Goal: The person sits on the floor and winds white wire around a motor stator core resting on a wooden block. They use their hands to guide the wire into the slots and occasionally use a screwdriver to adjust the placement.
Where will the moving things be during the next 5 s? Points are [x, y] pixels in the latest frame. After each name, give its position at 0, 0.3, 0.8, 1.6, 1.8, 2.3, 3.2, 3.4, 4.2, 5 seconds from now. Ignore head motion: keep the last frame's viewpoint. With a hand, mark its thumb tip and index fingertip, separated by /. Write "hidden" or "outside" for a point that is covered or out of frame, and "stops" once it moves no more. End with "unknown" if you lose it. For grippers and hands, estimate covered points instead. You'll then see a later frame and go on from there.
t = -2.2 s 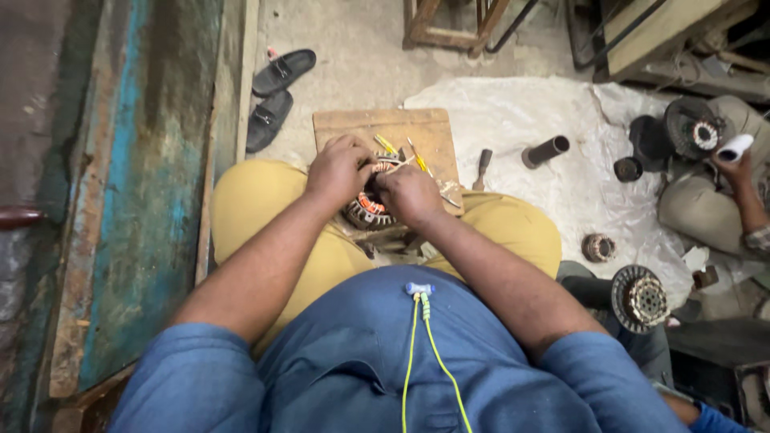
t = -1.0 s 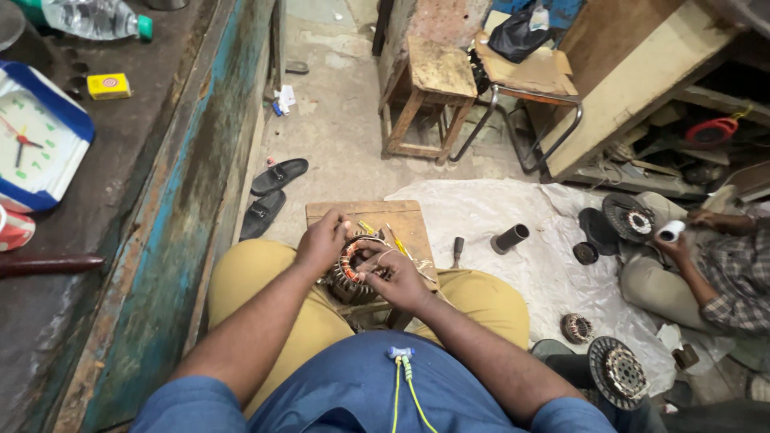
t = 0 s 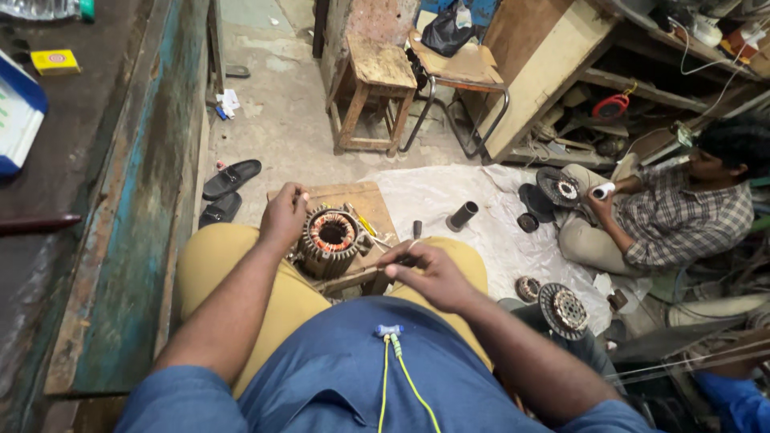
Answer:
white binding string: [407, 249] [481, 244] [587, 271] [569, 313] [497, 315] [405, 315] [341, 242] [336, 227] [364, 248] [352, 242]
left hand: [306, 196]/[302, 193] [303, 192]/[299, 190] [287, 184]/[284, 184] [286, 184]/[283, 184] [282, 185]/[280, 185] [284, 190]/[283, 189] [315, 163]/[312, 154] [327, 184]/[325, 180] [328, 212]/[327, 208] [332, 215]/[327, 212]
right hand: [391, 271]/[385, 264] [468, 272]/[461, 266] [653, 286]/[650, 257] [639, 396]/[636, 373] [620, 401]/[618, 382] [558, 296]/[558, 287] [329, 207]/[323, 211] [333, 200]/[330, 204] [425, 144]/[423, 145] [473, 159]/[473, 158]

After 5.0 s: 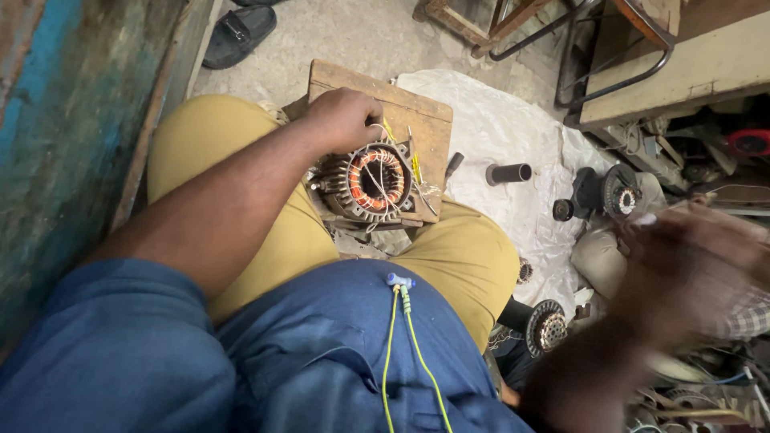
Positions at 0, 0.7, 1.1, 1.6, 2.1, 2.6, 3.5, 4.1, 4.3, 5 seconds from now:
white binding string: [387, 192] [398, 135] [449, 158] [462, 211] [506, 163] [504, 186] [397, 194] [384, 204] stops
left hand: [381, 137]/[376, 126] [387, 132]/[380, 125] [384, 133]/[374, 126] [387, 114]/[370, 117] [379, 83]/[359, 92] [389, 115]/[364, 109] [372, 159]/[365, 147] [378, 136]/[377, 131] stops
right hand: [611, 204]/[609, 198] [414, 142]/[420, 147] [516, 160]/[521, 167] [518, 207]/[526, 212] [674, 257]/[668, 271] outside [442, 189]/[445, 188] [436, 187]/[437, 190] stops

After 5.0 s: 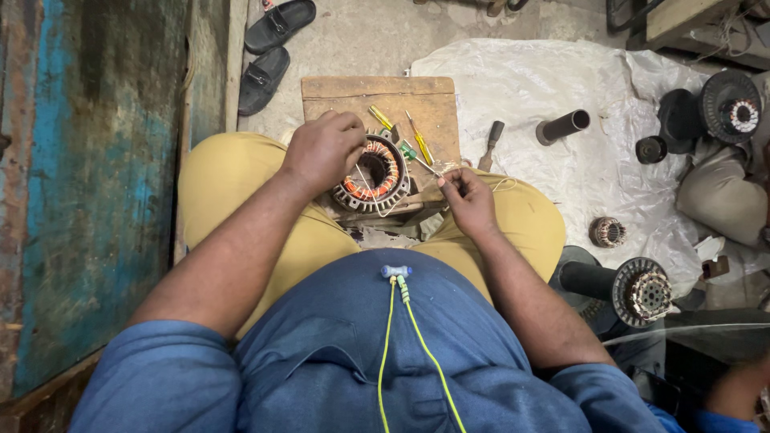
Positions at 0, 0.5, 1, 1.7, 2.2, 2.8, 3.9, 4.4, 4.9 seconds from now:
white binding string: [387, 213] [387, 212] [387, 210] [381, 208] [357, 174] [356, 169] [357, 152] [357, 151] [400, 168]
left hand: [360, 150]/[359, 143] [355, 146]/[364, 138] [354, 157]/[355, 146] [338, 139]/[337, 125] [333, 119]/[333, 111] [351, 128]/[352, 123] [345, 138]/[339, 134] [350, 140]/[338, 133] [362, 169]/[366, 162]
right hand: [441, 182]/[444, 185] [441, 183]/[444, 185] [441, 183]/[444, 184] [439, 179]/[446, 173] [356, 187]/[364, 173] [359, 182]/[356, 181] [361, 160]/[356, 160] [363, 159]/[358, 162] [466, 154]/[450, 154]

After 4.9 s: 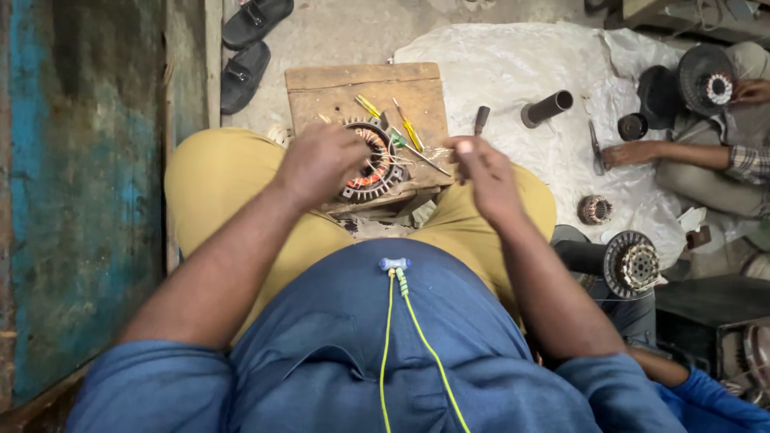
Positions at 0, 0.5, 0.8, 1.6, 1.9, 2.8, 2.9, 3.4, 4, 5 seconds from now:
white binding string: [397, 162] [407, 172] [385, 166] [372, 157] [375, 164] [365, 154] stops
left hand: [359, 165]/[362, 158] [404, 202]/[405, 189] [366, 185]/[377, 184] [351, 151]/[348, 140] [357, 127]/[352, 119] [346, 131]/[339, 126] [348, 130]/[338, 127] [355, 146]/[348, 131] [341, 123]/[336, 113] [342, 122]/[338, 114]
right hand: [463, 145]/[446, 146] [478, 200]/[469, 182] [392, 217]/[386, 198] [395, 196]/[391, 182] [405, 185]/[402, 181] [380, 172]/[363, 158] [376, 176]/[363, 165] [384, 175]/[378, 169] [388, 177]/[384, 173] [381, 162]/[381, 162]

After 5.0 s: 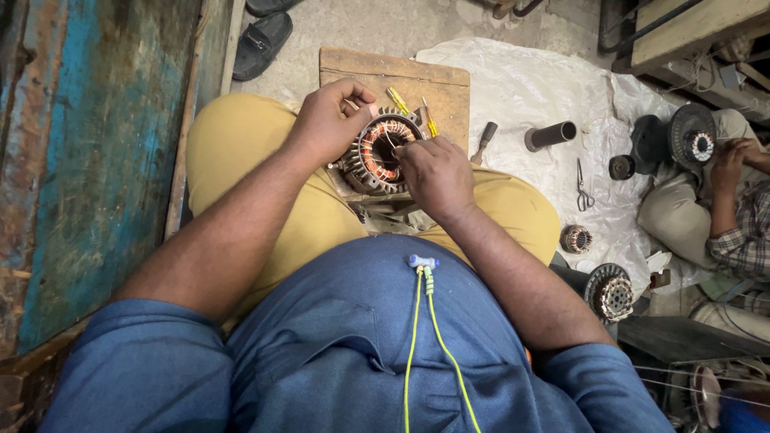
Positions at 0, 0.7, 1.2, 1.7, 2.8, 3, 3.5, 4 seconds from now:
white binding string: [390, 141] [389, 142] [390, 144] [392, 140] [416, 143] [397, 149] [387, 154] [382, 155]
left hand: [372, 111]/[368, 102] [373, 111]/[369, 103] [369, 114]/[368, 104] [378, 110]/[374, 104] [404, 110]/[399, 102] [382, 117]/[381, 107] [366, 121]/[363, 114] [377, 136]/[380, 128]
right hand: [404, 157]/[405, 156] [399, 165]/[400, 161] [404, 164]/[405, 159] [400, 164]/[404, 161] [418, 154]/[422, 147] [407, 158]/[409, 149] [395, 157]/[390, 155] [390, 156]/[390, 155]

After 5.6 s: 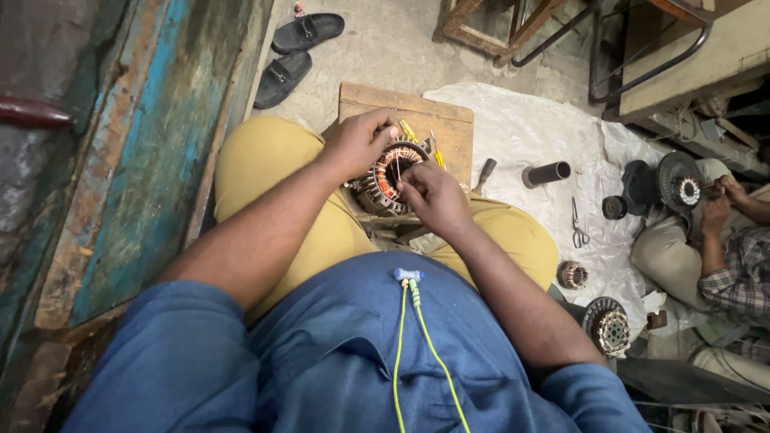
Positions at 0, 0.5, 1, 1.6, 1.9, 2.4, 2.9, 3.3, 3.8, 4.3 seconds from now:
white binding string: [398, 171] [397, 181] [400, 178] [400, 180] [400, 179] [392, 152] [395, 175] stops
left hand: [397, 130]/[393, 127] [313, 37]/[315, 44] outside [386, 145]/[381, 131] [381, 138]/[370, 135] [272, 39]/[273, 21] [368, 145]/[366, 136] [367, 143]/[366, 137] [370, 131]/[362, 129] [375, 129]/[365, 124]
right hand: [400, 185]/[406, 183] [408, 219]/[408, 213] [409, 225]/[409, 215] stops

